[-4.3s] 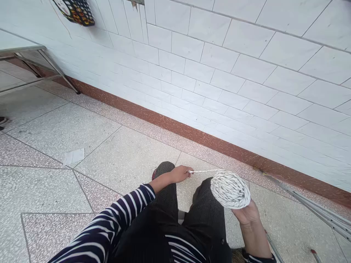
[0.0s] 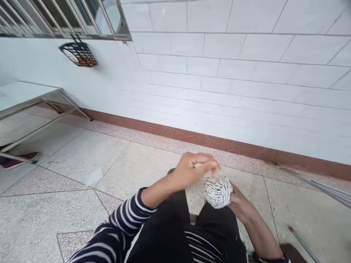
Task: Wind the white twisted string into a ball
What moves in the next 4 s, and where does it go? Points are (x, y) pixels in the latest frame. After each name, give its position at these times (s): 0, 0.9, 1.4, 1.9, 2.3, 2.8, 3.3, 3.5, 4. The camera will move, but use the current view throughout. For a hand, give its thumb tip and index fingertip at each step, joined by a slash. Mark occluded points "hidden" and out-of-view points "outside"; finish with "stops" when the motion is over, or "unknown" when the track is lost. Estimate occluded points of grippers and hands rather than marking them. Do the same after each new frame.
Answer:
large ball of white twisted string: (217, 191) (211, 190) (230, 162) (224, 164) (209, 199) (206, 179) (198, 167) (199, 159) (192, 150)
small bundle of white string: hidden hidden hidden hidden (165, 178) (168, 183) (177, 177) (184, 172) (197, 161)
left hand: (218, 165)/(219, 179) (198, 164)/(197, 171) (204, 186)/(206, 194) (191, 201)/(191, 209) (161, 168)/(166, 171) (169, 177)/(173, 182) (184, 179)/(183, 185) (191, 174)/(189, 180) (201, 159)/(202, 167)
right hand: (221, 191)/(216, 178) (214, 186)/(210, 177) (227, 162)/(230, 148) (229, 164)/(222, 157) (211, 199)/(210, 198) (207, 176)/(206, 179) (201, 160)/(199, 163) (201, 154)/(200, 156) (201, 154)/(201, 156)

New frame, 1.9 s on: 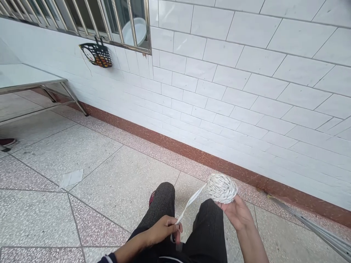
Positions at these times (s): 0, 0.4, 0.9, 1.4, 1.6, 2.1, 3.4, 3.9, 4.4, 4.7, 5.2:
large ball of white twisted string: (222, 188) (201, 226) (199, 200) (191, 183) (193, 175) (187, 164) stops
small bundle of white string: hidden (160, 195) (161, 201) (170, 194) (177, 189) (193, 179) (192, 213) (185, 210) (191, 217) (195, 206) (204, 205)
left hand: (183, 226)/(181, 235) (159, 184)/(162, 187) (164, 194)/(166, 200) (177, 197)/(174, 204) (184, 192)/(181, 200) (198, 178)/(197, 186) (191, 211)/(195, 210) (185, 209)/(181, 218) (188, 221)/(197, 210) (189, 199)/(195, 201) (197, 191)/(203, 192)
right hand: (229, 190)/(222, 181) (205, 226)/(203, 224) (201, 197)/(200, 200) (195, 177)/(193, 180) (196, 170)/(195, 172) (197, 171)/(197, 173) unknown

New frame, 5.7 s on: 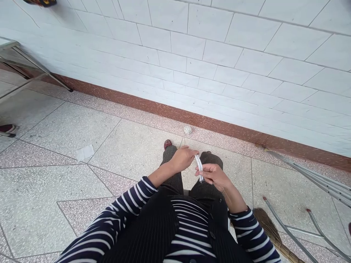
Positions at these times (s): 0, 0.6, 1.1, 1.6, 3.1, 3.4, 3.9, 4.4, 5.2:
small bundle of white string: (200, 167) (201, 166) (195, 171) (196, 172) (211, 159) (213, 151) (208, 159) (207, 161) (192, 185)
left hand: (193, 155)/(199, 154) (199, 185)/(195, 192) (197, 158)/(191, 165) (194, 157)/(189, 166) (193, 172)/(190, 182) (200, 162)/(202, 154) (196, 166)/(194, 173) (194, 182)/(190, 187) (191, 173)/(191, 176)
right hand: (200, 171)/(195, 169) (205, 158)/(204, 151) (196, 180)/(191, 176) (198, 175)/(191, 175) (210, 166)/(205, 162) (213, 159)/(206, 154) (207, 165)/(203, 167) (205, 167)/(201, 161) (192, 205)/(186, 187)

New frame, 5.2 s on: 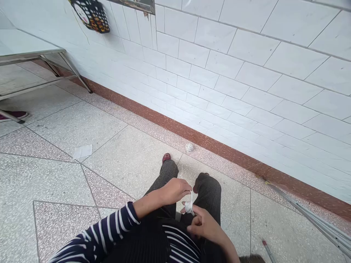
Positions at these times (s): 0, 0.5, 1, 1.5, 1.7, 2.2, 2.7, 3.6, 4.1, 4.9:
small bundle of white string: (189, 207) (190, 208) (197, 196) (203, 187) (211, 180) (196, 205) (188, 208) (204, 192) (199, 204) (203, 185)
left hand: (190, 193)/(190, 196) (191, 198)/(186, 203) (192, 193)/(189, 197) (190, 192)/(186, 195) (190, 193)/(184, 198) (193, 195)/(189, 200) (192, 194)/(192, 199) (189, 202)/(185, 208) (190, 191)/(188, 197) (189, 198)/(184, 203)
right hand: (187, 232)/(182, 209) (191, 235)/(185, 213) (194, 216)/(192, 195) (198, 209)/(200, 178) (200, 197)/(209, 173) (196, 237)/(188, 208) (186, 237)/(181, 212) (197, 224)/(199, 189) (197, 233)/(191, 204) (192, 207)/(196, 187)

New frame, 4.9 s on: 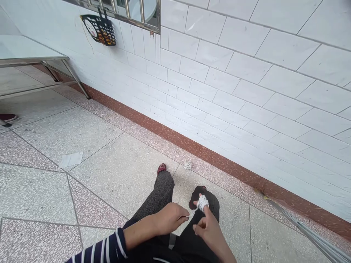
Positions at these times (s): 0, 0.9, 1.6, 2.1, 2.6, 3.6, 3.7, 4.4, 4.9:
small bundle of white string: (202, 202) (196, 217) (194, 215) (201, 207) (207, 199) (199, 214) (199, 217) (195, 224) (207, 205)
left hand: (187, 217)/(181, 224) (184, 221)/(178, 225) (188, 213)/(183, 216) (188, 207)/(186, 215) (192, 209)/(193, 213) (197, 217)/(201, 210) (197, 219)/(201, 213) (188, 214)/(188, 216) (196, 223)/(190, 235)
right hand: (190, 228)/(194, 204) (195, 245)/(192, 220) (189, 235)/(189, 219) (202, 230)/(196, 203) (205, 213)/(201, 193) (198, 219)/(196, 219) (198, 222)/(197, 221) (195, 222)/(192, 225) (207, 207)/(207, 211)

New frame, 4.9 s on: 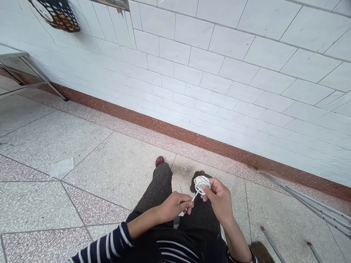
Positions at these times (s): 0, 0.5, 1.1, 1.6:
small bundle of white string: (202, 185) (181, 196) (194, 180) (185, 200)
left hand: (193, 202)/(189, 213) (182, 189)/(180, 195) (182, 204)/(176, 210) (182, 190)/(180, 195)
right hand: (201, 186)/(202, 190) (182, 197)/(181, 202) (195, 184)/(196, 186) (185, 206)/(183, 204)

